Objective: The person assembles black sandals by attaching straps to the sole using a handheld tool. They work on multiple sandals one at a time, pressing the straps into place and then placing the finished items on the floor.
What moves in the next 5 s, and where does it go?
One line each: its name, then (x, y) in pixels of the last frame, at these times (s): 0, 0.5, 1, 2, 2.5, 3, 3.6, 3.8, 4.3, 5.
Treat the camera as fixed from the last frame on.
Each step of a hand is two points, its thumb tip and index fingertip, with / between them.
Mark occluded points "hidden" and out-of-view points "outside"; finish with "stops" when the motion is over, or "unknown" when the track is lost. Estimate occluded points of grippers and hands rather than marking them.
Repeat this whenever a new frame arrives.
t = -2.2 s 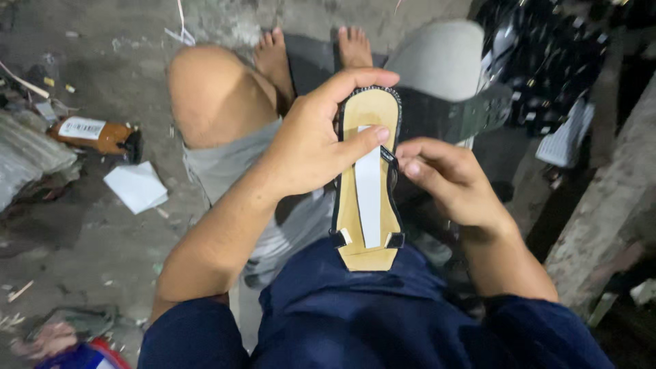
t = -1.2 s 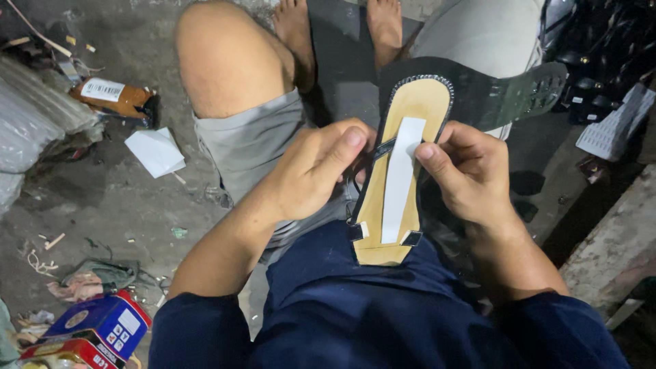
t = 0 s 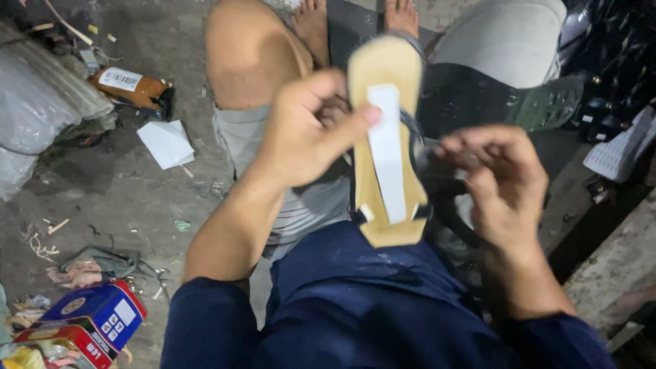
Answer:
black strapped sandal with tan underside: (387, 141) (374, 121) (372, 138) (386, 169) (376, 189) (374, 170) (379, 195) (388, 156) (454, 133) (444, 155)
black rubber outsole: (492, 100) (492, 100) (492, 100) (429, 209) (418, 199) (412, 207) (394, 210) (386, 181) (473, 160) (460, 175)
left hand: (379, 118)/(370, 112) (316, 70)/(307, 26) (338, 84)/(324, 27) (352, 142)/(391, 97) (365, 168)/(405, 124) (389, 184)/(403, 136) (384, 165)/(388, 135) (323, 131)/(329, 103) (394, 216)/(383, 160) (425, 206)/(405, 193)
right hand: (464, 173)/(460, 155) (443, 209)/(439, 194) (515, 140)/(527, 118) (456, 189)/(463, 159) (436, 182)/(450, 149) (430, 185)/(443, 153) (413, 210)/(415, 168) (444, 228)/(443, 190) (530, 124)/(536, 120) (494, 151)/(507, 135)

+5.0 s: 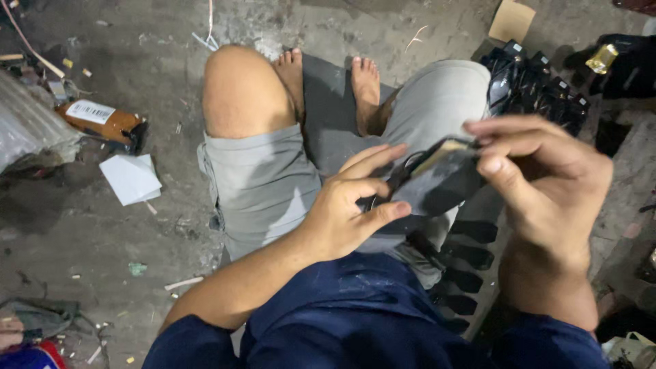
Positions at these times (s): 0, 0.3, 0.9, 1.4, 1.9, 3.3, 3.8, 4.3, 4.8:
black strapped sandal with tan underside: (425, 166) (404, 186) (422, 186) (404, 195) (398, 163) (399, 158) (414, 164) (546, 299) (457, 294)
black rubber outsole: (439, 184) (411, 196) (424, 199) (401, 197) (398, 148) (399, 149) (414, 155) (552, 279) (469, 263)
left hand: (408, 214)/(388, 203) (400, 220)/(394, 168) (398, 211)/(401, 183) (373, 176)/(372, 163) (356, 145)/(347, 120) (430, 173)/(424, 163) (433, 178)/(425, 158) (508, 298)/(532, 272) (432, 329)/(439, 296)
right hand: (471, 161)/(481, 148) (456, 190)/(459, 183) (459, 197)/(472, 178) (440, 198)/(459, 146) (435, 177)/(451, 154) (456, 188)/(452, 169) (470, 182)/(461, 165) (601, 336)/(597, 302) (454, 323)/(464, 292)

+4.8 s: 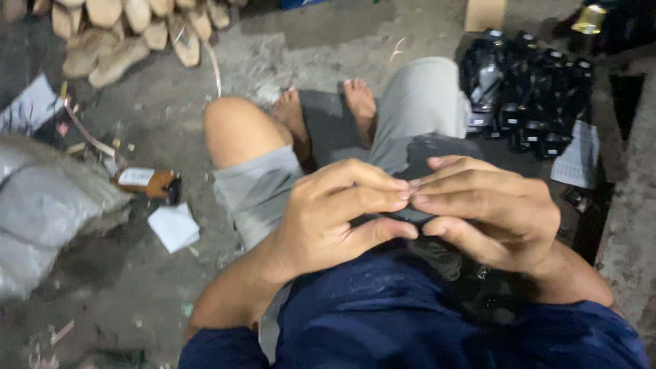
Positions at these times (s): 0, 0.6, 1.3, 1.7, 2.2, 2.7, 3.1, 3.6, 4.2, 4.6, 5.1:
black strapped sandal with tan underside: (420, 200) (422, 189) (446, 180) (387, 199) (386, 180) (378, 177) (361, 173) (347, 177) (324, 126) (335, 149) (342, 153)
black rubber outsole: (425, 174) (426, 170) (449, 161) (384, 181) (394, 159) (385, 156) (360, 159) (347, 165) hidden hidden hidden
left hand: (410, 237)/(402, 200) (414, 249)/(406, 216) (462, 228)/(448, 213) (368, 219)/(365, 188) (384, 216)/(368, 194) (357, 207)/(347, 188) (335, 191)/(334, 165) (335, 182)/(335, 162) (309, 176)/(318, 154) (341, 188)/(337, 174) (328, 175)/(326, 155)
right hand: (427, 228)/(427, 198) (430, 246)/(433, 215) (483, 240)/(480, 208) (397, 210)/(398, 175) (382, 205)/(388, 196) (373, 204)/(375, 186) (370, 175)/(371, 154) (356, 174)/(356, 159) (366, 182)/(357, 163) (365, 185)/(364, 184) (371, 191)/(367, 185)

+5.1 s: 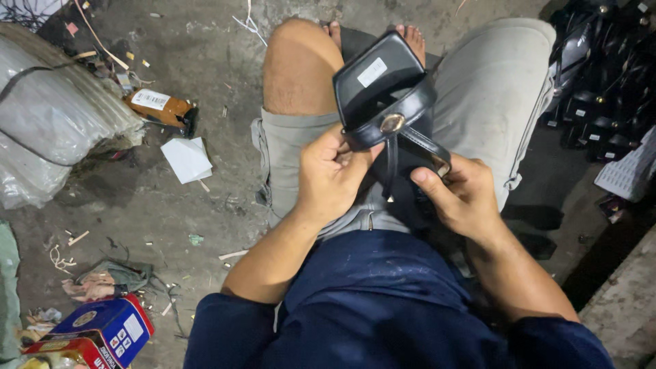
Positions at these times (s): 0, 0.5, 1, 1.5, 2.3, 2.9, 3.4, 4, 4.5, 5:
black strapped sandal with tan underside: (395, 123) (394, 166) (389, 179) (367, 148) (375, 162) (377, 165) (375, 168) (379, 171) (378, 174) (382, 161)
black rubber outsole: hidden hidden hidden (383, 153) (388, 167) (390, 169) (388, 171) (393, 176) (392, 179) (396, 165)
small black-handled hammer: hidden hidden hidden (444, 208) (452, 229) (439, 204) (445, 214) (447, 219) (462, 174) (476, 166)
left hand: (374, 146)/(377, 123) (370, 151)/(377, 142) (378, 162)/(380, 149) (386, 173)/(349, 64) (366, 236)/(384, 120) (370, 238)/(389, 127) (376, 227)/(385, 132) (381, 211)/(394, 140) (379, 183)/(375, 101) (392, 171)/(384, 93)
right hand: (416, 172)/(413, 164) (427, 205)/(427, 200) (421, 215)/(423, 205) (405, 236)/(404, 183) (424, 251)/(418, 237) (403, 240)/(395, 232) (409, 239)/(402, 229) (399, 220)/(405, 211) (417, 191)/(415, 180) (429, 178)/(427, 167)

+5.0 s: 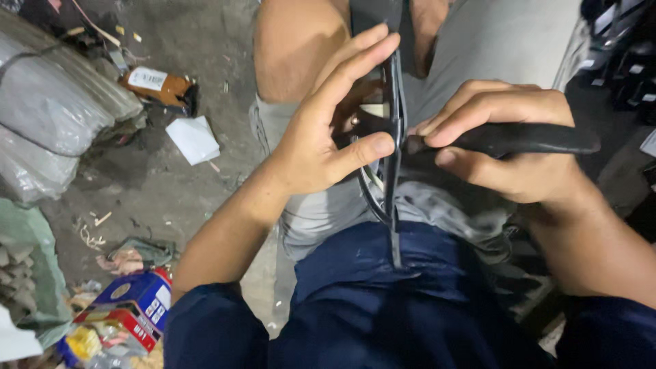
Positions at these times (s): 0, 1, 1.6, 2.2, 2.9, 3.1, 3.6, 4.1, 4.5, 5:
black strapped sandal with tan underside: (383, 138) (408, 145) (413, 157) (411, 183) (389, 169) (381, 171) (385, 176) (386, 168) (403, 166) (389, 142)
black rubber outsole: (400, 141) (424, 146) (430, 156) (440, 187) (404, 170) (398, 174) (396, 177) (392, 167) (411, 164) (397, 138)
small black-handled hammer: (497, 138) (534, 163) (546, 186) (610, 199) (484, 201) (476, 211) (475, 220) (483, 213) (495, 192) (462, 232)
left hand: (396, 149)/(381, 54) (419, 176)/(422, 117) (426, 179)/(432, 142) (446, 233)/(444, 177) (400, 213)/(421, 140) (398, 218)/(418, 164) (404, 223)/(426, 196) (409, 228)/(436, 187) (423, 217)/(441, 134) (407, 179)/(341, 81)
right hand: (440, 153)/(438, 141) (462, 177)/(464, 167) (470, 186)/(475, 176) (521, 235)/(509, 222) (435, 214)/(436, 205) (429, 218)/(433, 209) (432, 227)/(436, 219) (435, 228)/(432, 215) (441, 214)/(438, 187) (415, 201)/(439, 187)

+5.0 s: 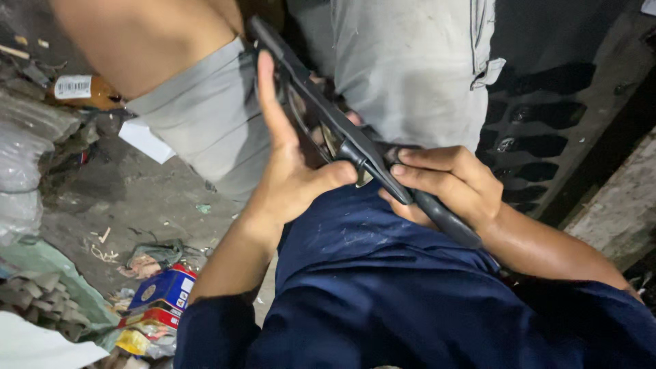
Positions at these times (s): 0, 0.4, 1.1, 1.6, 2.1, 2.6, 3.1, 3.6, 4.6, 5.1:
black strapped sandal with tan underside: (328, 123) (329, 112) (336, 115) (347, 117) (342, 124) (345, 132) (361, 106) (369, 108) (357, 109) (357, 117)
black rubber outsole: (336, 115) (339, 109) (345, 113) (357, 114) (352, 123) (355, 127) (373, 104) (380, 106) (369, 105) (369, 113)
small black-handled hammer: (436, 208) (456, 181) (459, 200) (467, 199) (481, 171) (481, 184) (487, 176) (485, 176) (482, 149) (485, 142)
left hand: (355, 167)/(252, 59) (371, 190)/(310, 53) (376, 211)/(322, 74) (378, 214)/(359, 130) (375, 204)/(351, 108) (368, 187)/(262, 13) (368, 179)/(334, 28) (388, 206)/(359, 71) (364, 166)/(331, 11) (369, 179)/(353, 48)
right hand: (379, 180)/(399, 161) (407, 195)/(408, 181) (409, 210)/(411, 202) (416, 220)/(414, 207) (433, 197)/(428, 185) (434, 206)/(428, 195) (435, 201)/(428, 194) (431, 203)/(426, 194) (423, 174)/(423, 161) (418, 180)/(414, 169)

